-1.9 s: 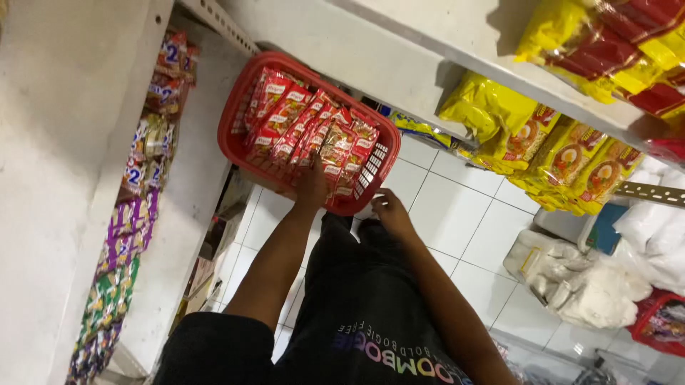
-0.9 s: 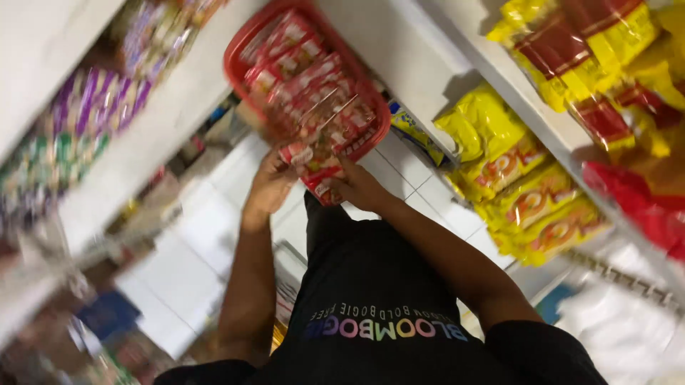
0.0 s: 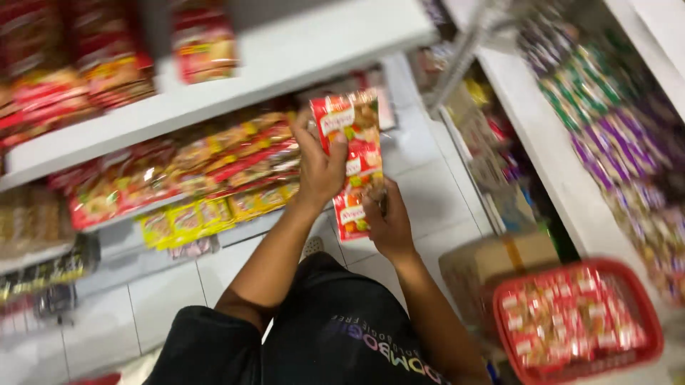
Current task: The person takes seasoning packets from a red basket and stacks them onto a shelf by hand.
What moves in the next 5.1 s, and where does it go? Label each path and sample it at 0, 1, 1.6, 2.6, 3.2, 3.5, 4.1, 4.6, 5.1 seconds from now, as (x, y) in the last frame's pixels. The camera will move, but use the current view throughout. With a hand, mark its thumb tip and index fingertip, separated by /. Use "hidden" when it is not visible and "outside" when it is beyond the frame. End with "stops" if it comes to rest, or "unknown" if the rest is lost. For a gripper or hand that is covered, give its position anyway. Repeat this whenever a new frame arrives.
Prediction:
red Royco seasoning packet strip: (353, 160) outside hidden hidden hidden hidden hidden hidden hidden
red Royco seasoning packet strip: hidden hidden hidden (569, 371) outside outside (630, 261) (586, 205) (462, 168)
left hand: (339, 135)/(317, 109) (51, 20)/outside (353, 189)/(363, 176) (539, 342)/(543, 340) (524, 350)/(547, 358) (560, 364)/(570, 378) (644, 258)/(670, 245) (596, 196)/(601, 179) (457, 152)/(450, 134)
right hand: (366, 197)/(367, 183) (62, 11)/outside (394, 206)/(401, 188) (535, 375)/(521, 363) (513, 383)/(503, 370) outside (607, 269)/(607, 259) (566, 217)/(584, 212) (459, 180)/(461, 169)

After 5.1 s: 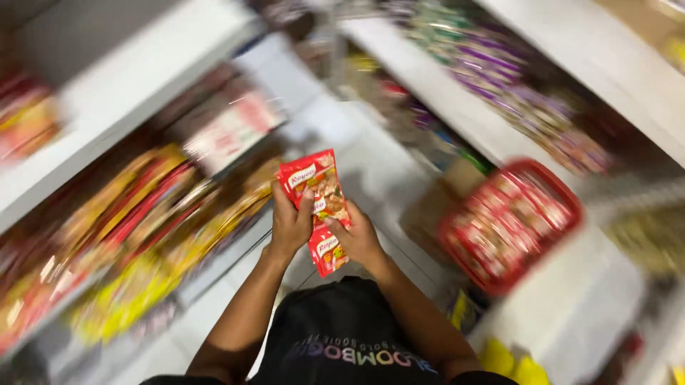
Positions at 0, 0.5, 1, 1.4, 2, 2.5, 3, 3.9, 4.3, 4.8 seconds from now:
red Royco seasoning packet strip: (319, 211) outside outside outside hidden hidden hidden hidden hidden hidden
red Royco seasoning packet strip: hidden hidden hidden hidden hidden hidden hidden (589, 273) (618, 313) (630, 315)
left hand: (307, 195)/(295, 178) outside outside outside (268, 243)/(279, 233) (371, 271)/(383, 265) (467, 249)/(473, 245) (570, 257)/(572, 254) (616, 297)/(627, 290) (625, 300)/(640, 292)
right hand: (326, 219)/(327, 205) outside outside outside (301, 246)/(302, 238) (405, 274)/(407, 265) (483, 261)/(483, 256) (587, 275)/(595, 279) (622, 313)/(632, 330) (627, 317)/(633, 338)

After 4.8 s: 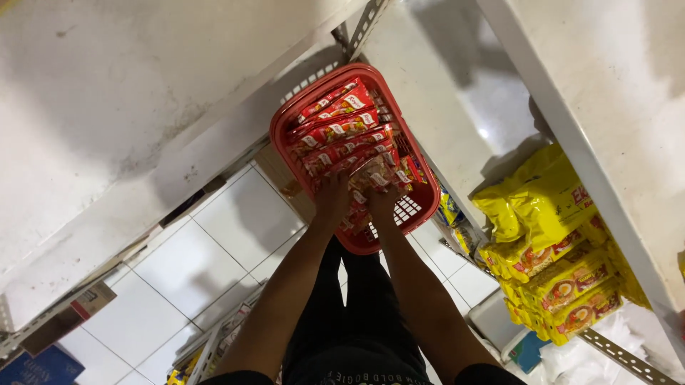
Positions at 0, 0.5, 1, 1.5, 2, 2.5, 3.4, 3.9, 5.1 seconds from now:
red Royco seasoning packet strip: (367, 186) (359, 184) (345, 182) (379, 224) (445, 357) outside outside outside hidden
left hand: (353, 191)/(345, 173) (351, 187)/(344, 170) (348, 191)/(334, 172) (384, 222)/(364, 205) (443, 348)/(434, 317) outside outside outside unknown
right hand: (368, 187)/(385, 182) (364, 187)/(362, 181) (355, 186)/(353, 187) (387, 215)/(375, 213) (452, 343)/(442, 324) outside outside outside unknown

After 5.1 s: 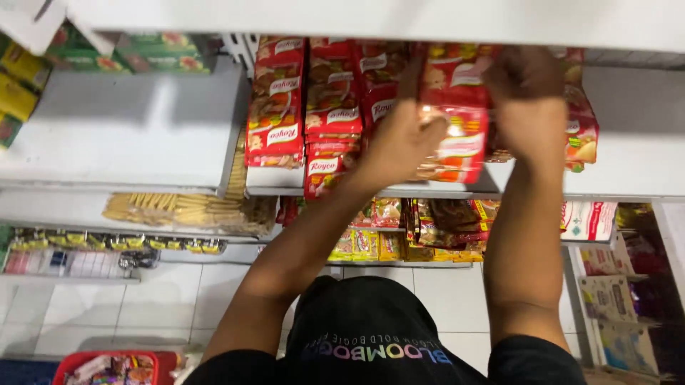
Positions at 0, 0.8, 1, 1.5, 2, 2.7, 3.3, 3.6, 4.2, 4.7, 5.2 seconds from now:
red Royco seasoning packet strip: (455, 109) (471, 78) (464, 74) (422, 55) stops
left hand: (447, 128)/(440, 121) (485, 122)/(491, 70) (494, 127)/(504, 88) (560, 207)/(567, 186) (520, 369)/(521, 366) outside outside outside outside outside outside
right hand: (486, 70)/(491, 57) (511, 40)/(510, 23) (501, 50)/(500, 39) (573, 182)/(566, 172) outside outside outside outside outside outside outside

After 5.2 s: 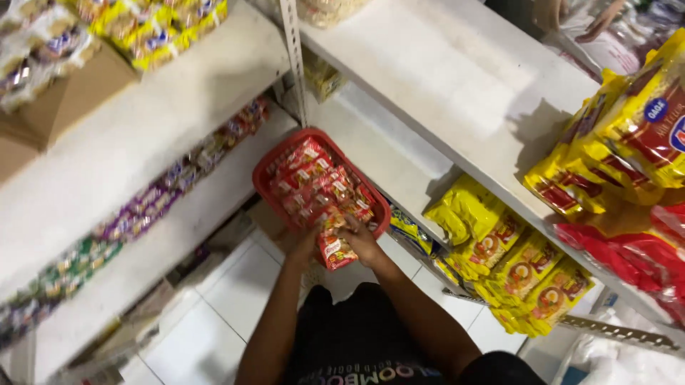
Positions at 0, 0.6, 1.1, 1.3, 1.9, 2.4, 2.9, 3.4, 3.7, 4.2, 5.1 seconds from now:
red Royco seasoning packet strip: (333, 237) (359, 311) outside outside hidden hidden hidden outside outside outside hidden
left hand: (320, 221)/(321, 214) (375, 336)/(350, 314) outside outside unknown
right hand: (337, 231)/(337, 215) (369, 315)/(369, 292) outside outside outside unknown

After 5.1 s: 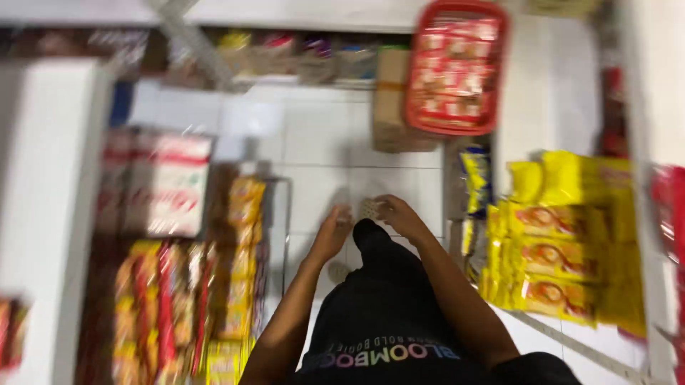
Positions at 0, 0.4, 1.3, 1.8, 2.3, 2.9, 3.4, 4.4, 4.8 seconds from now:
red Royco seasoning packet strip: hidden hidden (515, 66) (537, 83) (576, 99) (548, 65) (511, 16) (348, 110) (251, 206)
left hand: (349, 214)/(347, 202) (430, 169)/(430, 160) (488, 95)/(490, 92) (521, 87)/(516, 80) (561, 101)/(575, 81) (528, 71)/(536, 61) (500, 20)/(503, 14) (338, 91)/(322, 79) (208, 208)/(187, 201)
right hand: (378, 205)/(374, 198) (449, 169)/(443, 164) (514, 96)/(515, 96) (546, 102)/(545, 101) (568, 106)/(566, 110) (544, 72)/(543, 68) (519, 21)/(519, 13) (369, 138)/(359, 130) (291, 224)/(275, 212)

